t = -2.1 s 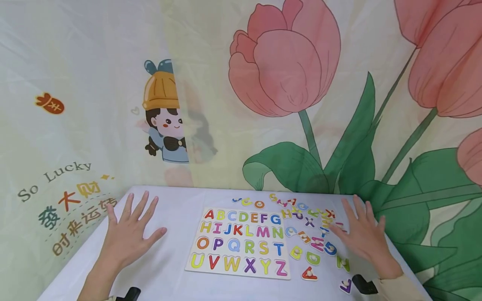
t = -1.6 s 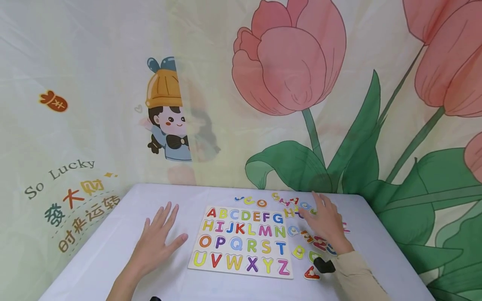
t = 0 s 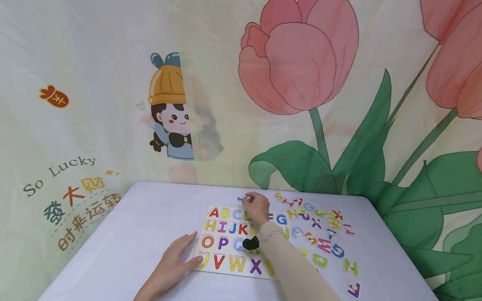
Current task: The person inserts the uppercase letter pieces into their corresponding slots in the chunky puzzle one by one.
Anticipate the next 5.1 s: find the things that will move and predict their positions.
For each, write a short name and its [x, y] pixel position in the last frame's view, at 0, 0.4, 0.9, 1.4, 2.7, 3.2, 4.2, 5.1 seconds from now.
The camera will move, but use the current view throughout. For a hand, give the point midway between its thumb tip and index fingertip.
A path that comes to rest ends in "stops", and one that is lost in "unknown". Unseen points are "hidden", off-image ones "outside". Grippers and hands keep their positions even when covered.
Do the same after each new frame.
blue letter J piece: [242, 198] [243, 198] [242, 198] [240, 199] [233, 229] stops
right hand: [242, 198] [241, 198] [240, 198] [240, 198] [232, 226] [231, 229] [250, 202] [249, 201]

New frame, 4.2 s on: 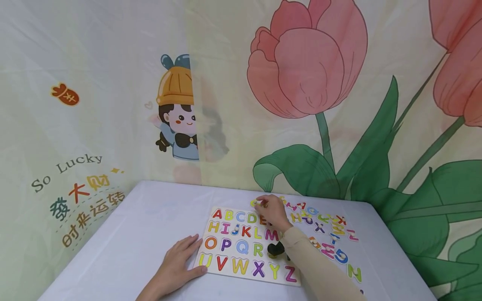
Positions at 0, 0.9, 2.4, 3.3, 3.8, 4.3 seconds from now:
yellow letter U piece: [255, 203] [255, 204] [215, 251] [205, 259] stops
right hand: [254, 204] [253, 204] [213, 251] [204, 257] [201, 259] [201, 260]

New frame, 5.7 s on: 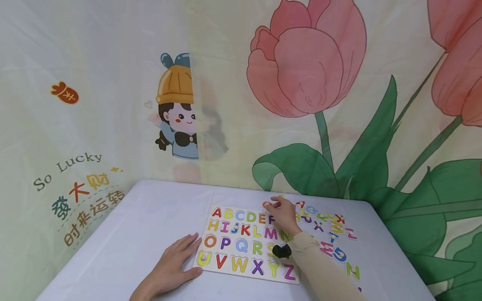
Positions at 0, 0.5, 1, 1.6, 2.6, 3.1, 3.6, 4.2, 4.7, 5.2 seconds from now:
orange letter O piece: [267, 205] [267, 205] [265, 205] [250, 209] [216, 234] [210, 240] stops
right hand: [267, 203] [266, 206] [263, 204] [248, 209] [213, 234] [209, 238] [207, 240] [206, 241] [216, 229] [270, 205]

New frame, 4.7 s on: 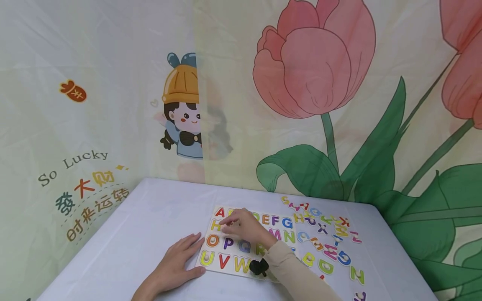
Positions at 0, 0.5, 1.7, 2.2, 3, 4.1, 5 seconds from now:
yellow-orange letter S piece: [285, 201] hidden [285, 200] [274, 206] [271, 205] [268, 208] [272, 245]
right hand: [219, 229] [273, 206] [284, 201] [274, 205] [270, 204] [268, 208] [272, 247]

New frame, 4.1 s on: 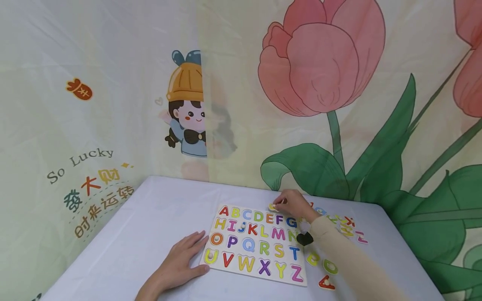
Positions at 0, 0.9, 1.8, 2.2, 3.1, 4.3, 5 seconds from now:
yellow-orange letter S piece: [273, 207] [277, 244] [277, 248] stops
pink letter I piece: hidden hidden hidden hidden hidden [299, 205] [277, 207]
right hand: [272, 207] [276, 246] [275, 250] [276, 250] [280, 244] [298, 206] [275, 209]

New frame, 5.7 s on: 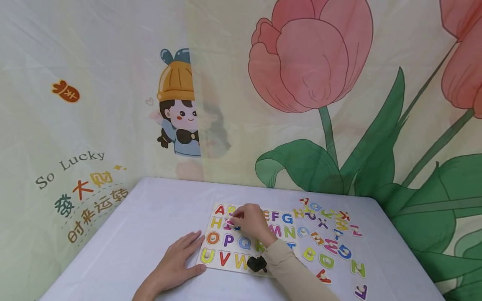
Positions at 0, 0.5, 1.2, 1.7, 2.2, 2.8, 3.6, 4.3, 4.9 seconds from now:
right hand: [229, 219] [224, 224] [225, 225] [232, 221] [285, 213] [297, 215] [297, 208] stops

